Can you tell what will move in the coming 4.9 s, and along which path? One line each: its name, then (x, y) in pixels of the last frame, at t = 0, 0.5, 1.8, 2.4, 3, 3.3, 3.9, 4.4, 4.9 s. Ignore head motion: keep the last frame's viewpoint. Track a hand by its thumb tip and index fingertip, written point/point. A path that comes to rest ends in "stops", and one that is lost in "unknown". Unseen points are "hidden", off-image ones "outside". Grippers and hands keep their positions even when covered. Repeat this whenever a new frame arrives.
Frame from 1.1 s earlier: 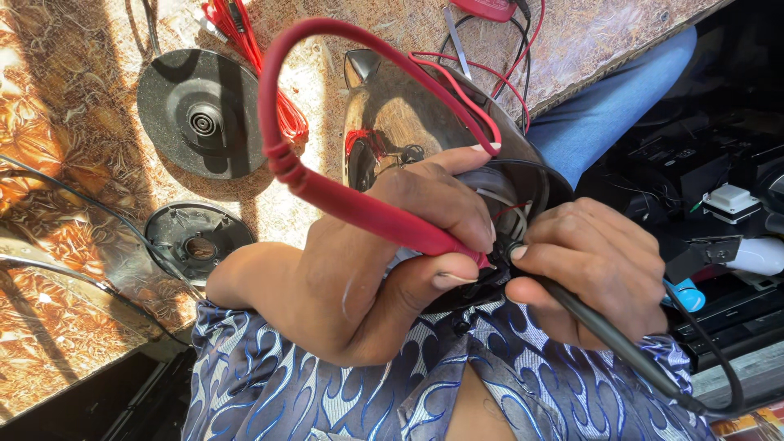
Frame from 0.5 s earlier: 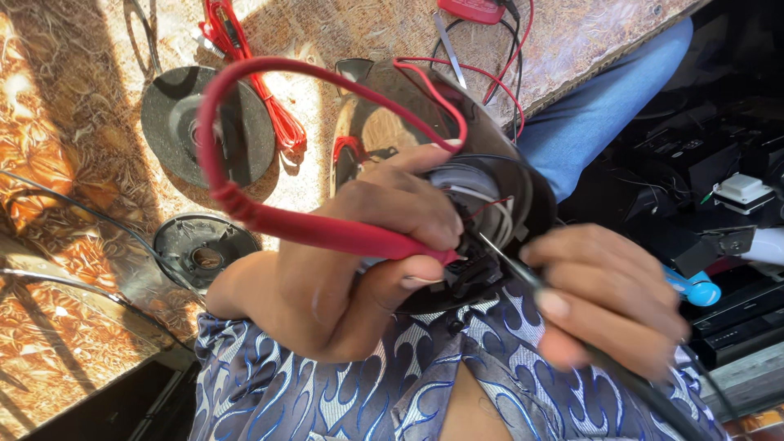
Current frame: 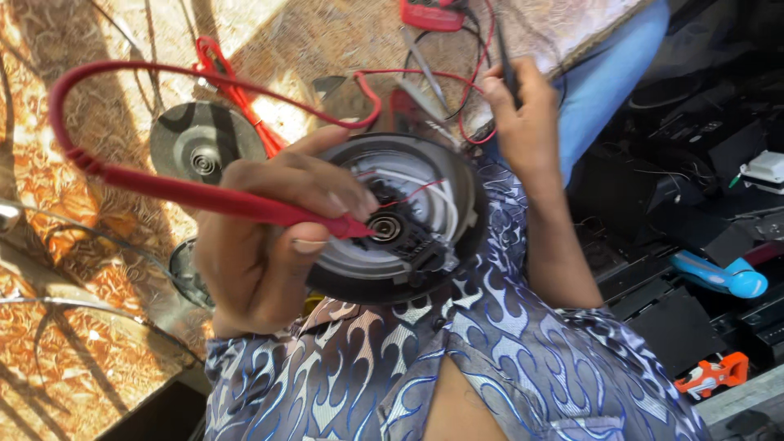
red multimeter probe: (233, 202) (234, 197) (277, 218) (283, 217) (234, 196) (256, 151) (248, 179) (231, 176) (231, 180)
black multimeter probe: (507, 66) (469, 68) hidden hidden hidden hidden hidden hidden hidden
steel electric kettle: (392, 190) (406, 203) (384, 237) (362, 187) (315, 153) (310, 137) (329, 106) stops
metal tweezers: (425, 70) (425, 70) (499, 105) (550, 241) (531, 224) (542, 220) (516, 218) (512, 234) (500, 236)
left hand: (310, 231)/(330, 205) (310, 218)/(319, 188) (336, 247)/(355, 222) (348, 247)/(370, 220) (275, 237)/(328, 219) (278, 192)/(336, 186) (297, 212)/(328, 203) (287, 201)/(324, 197) (287, 199)/(323, 200)
right hand: (488, 81)/(488, 82) (453, 96)/(469, 106) (505, 129)/(514, 129) (519, 236)/(509, 224) (517, 234)/(544, 221) (521, 224)/(552, 217) (534, 226)/(556, 225) (523, 238)/(535, 243) (511, 244)/(515, 247)

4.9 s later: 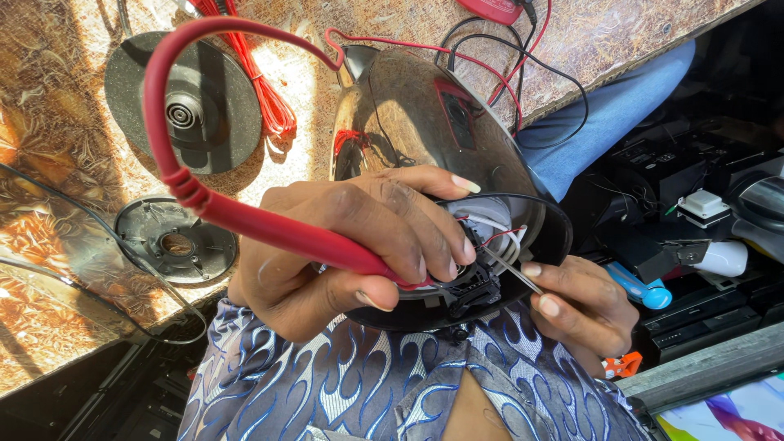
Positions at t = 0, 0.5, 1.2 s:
steel electric kettle: (443, 169) (452, 181) (450, 211)
metal tweezers: (529, 283) (553, 290) (565, 296)
left hand: (384, 285)/(411, 276) (396, 300)/(419, 279) (382, 296)/(408, 274)
right hand: (534, 289)/(547, 301) (563, 302)/(562, 294) (565, 300)/(564, 286)

